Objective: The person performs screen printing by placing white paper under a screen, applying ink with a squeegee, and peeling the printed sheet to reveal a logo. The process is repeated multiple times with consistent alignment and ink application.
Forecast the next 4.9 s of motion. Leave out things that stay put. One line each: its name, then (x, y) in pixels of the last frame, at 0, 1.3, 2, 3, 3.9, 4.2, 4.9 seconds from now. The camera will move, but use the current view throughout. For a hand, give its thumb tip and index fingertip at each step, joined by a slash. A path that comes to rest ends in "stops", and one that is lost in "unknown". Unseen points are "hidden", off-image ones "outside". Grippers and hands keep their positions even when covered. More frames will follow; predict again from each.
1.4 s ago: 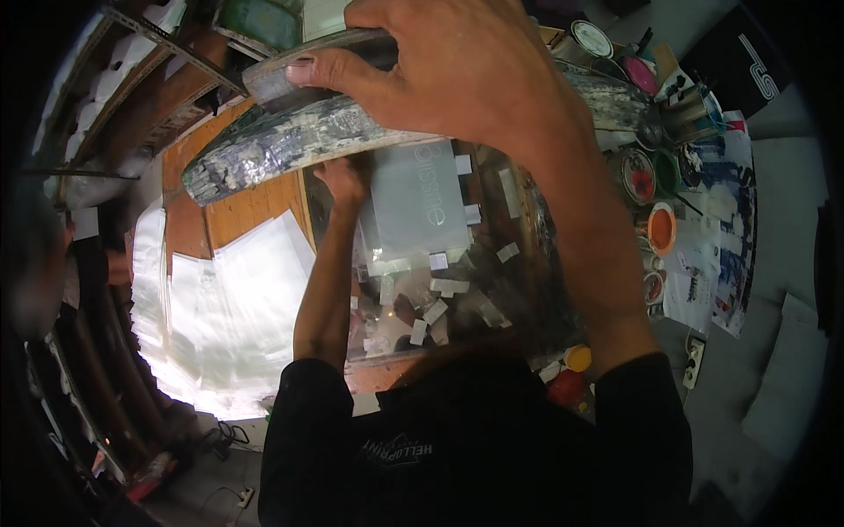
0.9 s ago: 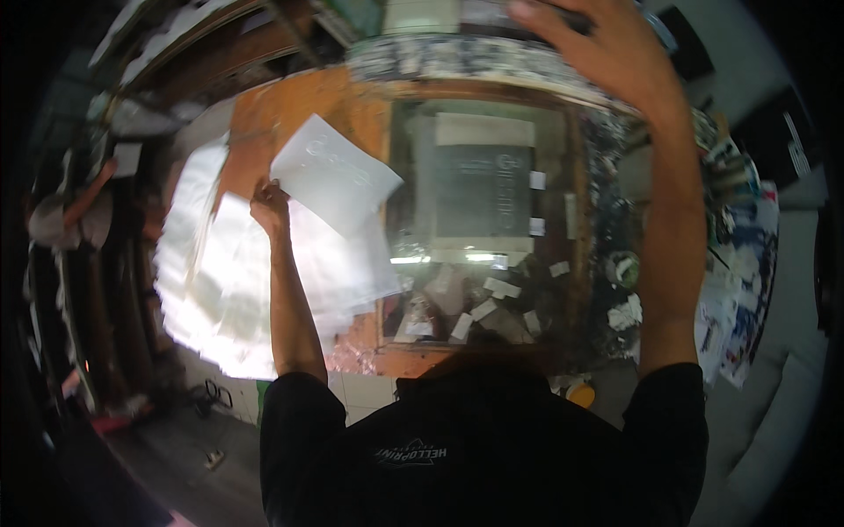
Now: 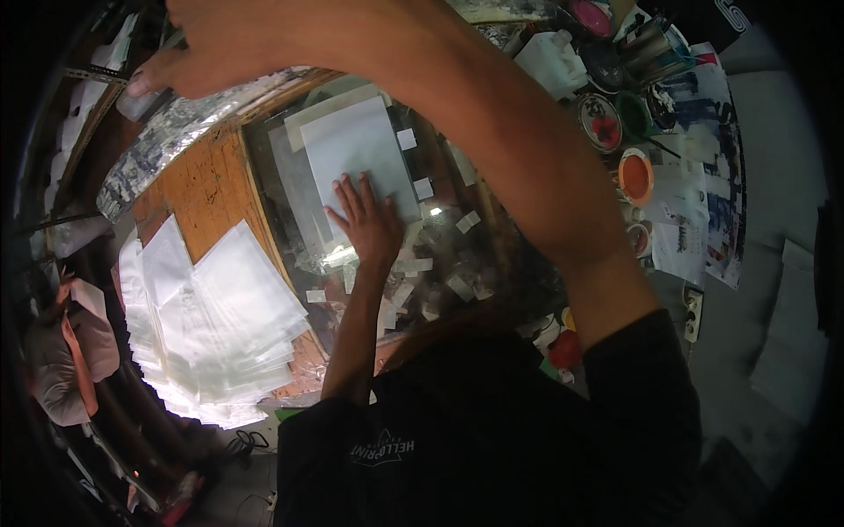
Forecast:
hinged screen printing frame: (303, 66) (354, 156) (355, 156) (284, 135) (264, 112) (332, 157) (355, 163)
wooden squeegee: (191, 66) (365, 225) (353, 170) (264, 137) (236, 73) (356, 213) (332, 57)
white translucent sheet: (359, 161) hidden hidden (352, 212) (182, 278) stops
left hand: (390, 199)/(366, 175) (331, 283)/(341, 265) (340, 271)/(357, 260) (273, 208)/(272, 186) (170, 304)/(156, 320) (354, 297)/(349, 276) (343, 297)/(346, 288)
right hand: (171, 57)/(240, 42) (356, 231)/(344, 202) (361, 174)/(331, 153) (259, 164)/(271, 93) (211, 94)/(247, 29) (347, 215)/(335, 171) (379, 15)/outside

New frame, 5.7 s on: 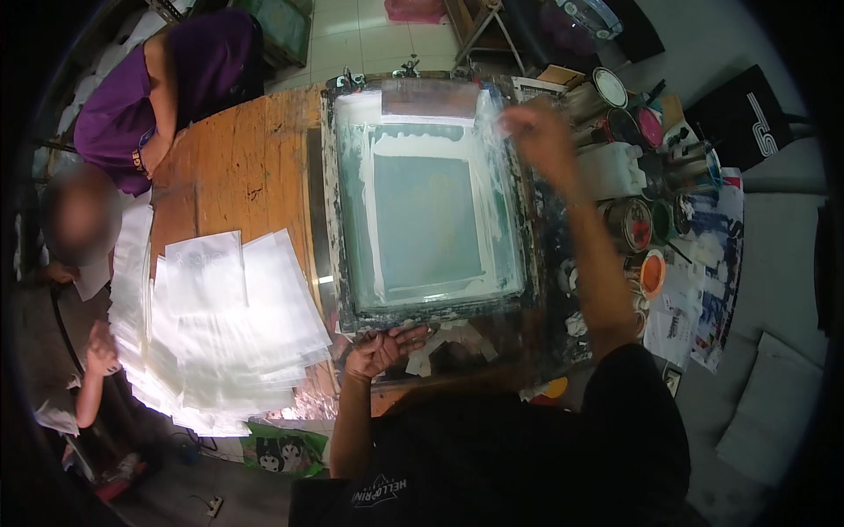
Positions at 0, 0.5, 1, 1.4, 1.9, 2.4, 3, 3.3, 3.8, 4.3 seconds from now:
hinged screen printing frame: (429, 204) (429, 206) (423, 201) (433, 199) (432, 212) (448, 209) (437, 214) (443, 203) (429, 205) (428, 206)
crumpled white rag: (592, 320) (592, 320) (592, 320) (592, 320) (591, 321) (420, 322) (444, 302) (462, 287) (497, 258) (436, 188)
small white cotton wad: (501, 123) (402, 187) (405, 181) hidden hidden hidden hidden hidden hidden hidden
left hand: (377, 336)/(406, 330) (383, 338)/(399, 320) (374, 337)/(394, 324) (367, 330)/(393, 324) (365, 325)/(389, 323) (342, 321)/(393, 315) (340, 335)/(367, 309) (344, 321)/(379, 306) (373, 310)/(395, 304) (380, 317)/(397, 312)
right hand: (505, 124)/(501, 117) (416, 187)/(403, 187) (419, 180)/(410, 183) (635, 77)/(635, 76) (609, 307)/(615, 296) (439, 322)/(431, 308) (438, 253)/(431, 250) (433, 263)/(425, 263) (493, 253)/(493, 242) (444, 200)/(426, 185)

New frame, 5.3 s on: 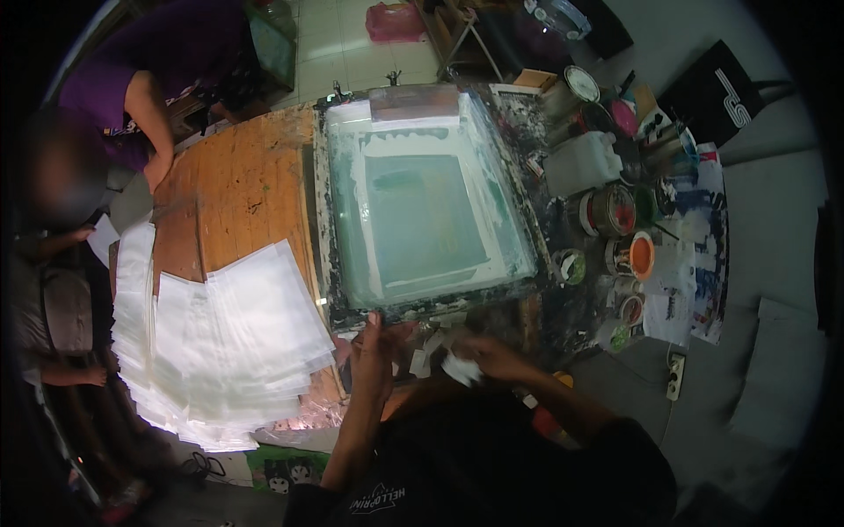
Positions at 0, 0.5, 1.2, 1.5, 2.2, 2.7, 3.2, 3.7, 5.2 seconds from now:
wooden squeegee: (414, 103) (414, 103) (414, 103) (414, 103) (414, 103) (414, 103) (414, 103) (414, 103) (402, 118)
crumpled white rag: (462, 368) (505, 341) (560, 304) (564, 309) (564, 309) (564, 309) (564, 309) (564, 309) hidden
translucent plastic jug: (582, 163) (582, 163) (582, 163) (582, 163) (533, 172) (519, 139) (514, 144) (572, 162) (575, 164)
left hand: (373, 314)/(396, 314) (366, 318)/(399, 328) (362, 312)/(379, 310) (370, 316)/(390, 318) (378, 322)/(391, 322) (378, 323)/(399, 318) (374, 325)/(393, 322) (372, 324)/(393, 319) (371, 339)/(395, 321)
right hand: (462, 353)/(452, 347) (428, 266)/(427, 259) (564, 307)/(569, 298) (591, 185)/(633, 169) (525, 155)/(525, 119) (473, 145)/(447, 123) (506, 138)/(491, 100) (601, 175)/(611, 145) (405, 119)/(392, 106)

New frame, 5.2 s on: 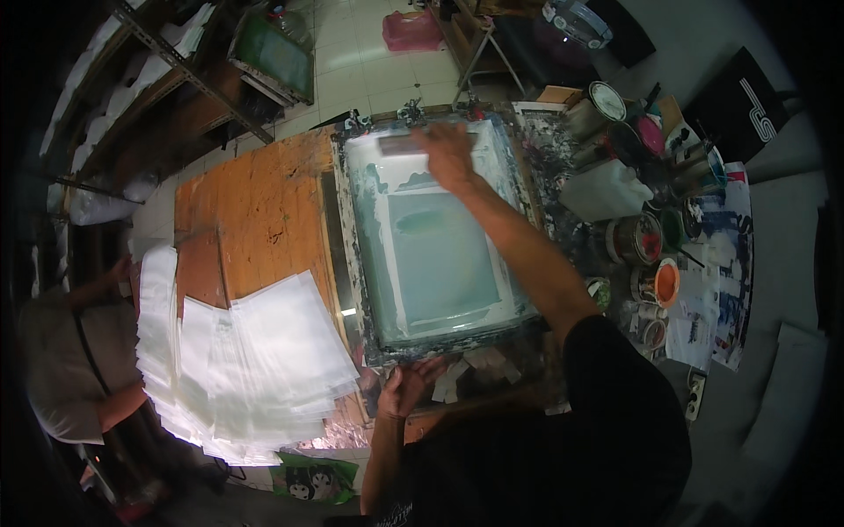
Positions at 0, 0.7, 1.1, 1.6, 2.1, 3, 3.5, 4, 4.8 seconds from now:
wooden squeegee: (425, 142) (402, 153) (427, 134) (437, 133) (448, 179) (444, 165) (417, 143) (435, 140) (430, 156)
left hand: (395, 369)/(419, 351) (406, 367)/(425, 355) (407, 366)/(426, 355) (404, 364)/(421, 355) (403, 361)/(422, 355) (413, 362)/(429, 353) stops
right hand: (429, 143)/(414, 130) (410, 159)/(391, 145) (428, 140)/(412, 126) (442, 140)/(424, 127) (456, 180)/(438, 164) (445, 175)/(429, 161) (426, 145)/(408, 132) (441, 140)/(421, 127) (430, 159)/(421, 142)

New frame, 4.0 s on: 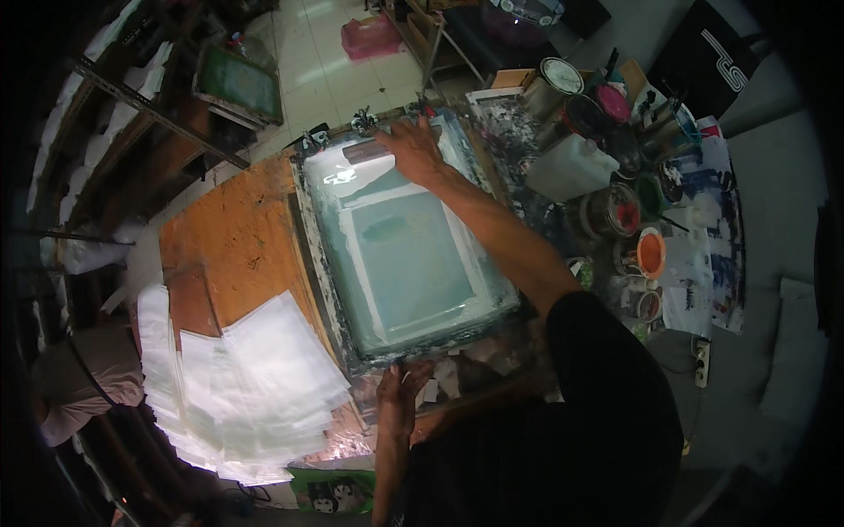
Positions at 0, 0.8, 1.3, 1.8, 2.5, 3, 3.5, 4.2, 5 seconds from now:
hinged screen printing frame: (402, 244) (404, 240) (375, 287) (376, 225) (383, 176) (397, 192) (413, 251) (402, 238) (408, 253)
wooden squeegee: (389, 145) (386, 161) (425, 329) (345, 174) (258, 149) (265, 161) (422, 301) (390, 188) (428, 327)
white translucent sheet: (282, 353) (282, 353) (282, 353) (282, 350) (404, 240) (411, 257) hidden hidden hidden
left hand: (391, 366)/(407, 357) (395, 362)/(410, 355) (390, 373)/(403, 344) (307, 386)/(278, 380) (435, 279)/(413, 252) (434, 304)/(408, 282) (391, 367)/(379, 339) (393, 358)/(405, 349) (389, 363)/(396, 353)
right hand: (396, 144)/(374, 134) (387, 165)/(375, 150) (417, 324)/(412, 301) (325, 198)/(361, 157) (284, 123)/(341, 115) (291, 131)/(341, 124) (393, 311)/(406, 276) (395, 195)/(384, 190) (431, 338)/(423, 323)

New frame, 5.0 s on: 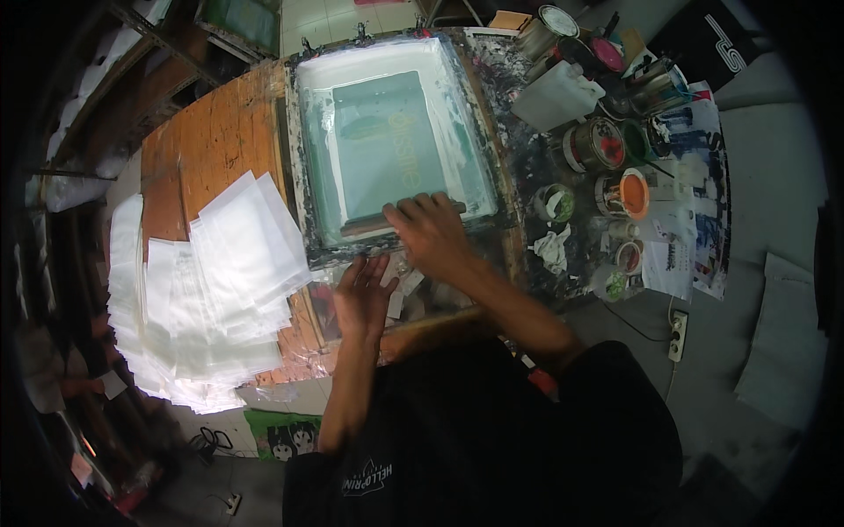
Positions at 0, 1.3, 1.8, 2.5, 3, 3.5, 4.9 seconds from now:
hinged screen printing frame: (389, 148) (346, 1) (389, 8) (381, 20) (389, 144) (385, 142) (371, 16)
wooden squeegee: (400, 219) outside outside outside (399, 195) (388, 172) hidden
white translucent sheet: hidden (161, 229) (182, 227) stops
white translucent sheet: (248, 235) (248, 235) (397, 144) (398, 161) hidden hidden (390, 146)
left hand: (354, 260)/(364, 254) (218, 257)/(195, 256) (413, 184)/(394, 157) (406, 209)/(383, 184) (357, 248)/(365, 250) (355, 246)/(370, 252) (344, 127)/(337, 124)
right hand: (402, 232)/(395, 214) outside outside outside (401, 208)/(385, 174) (394, 176)/(373, 155) outside

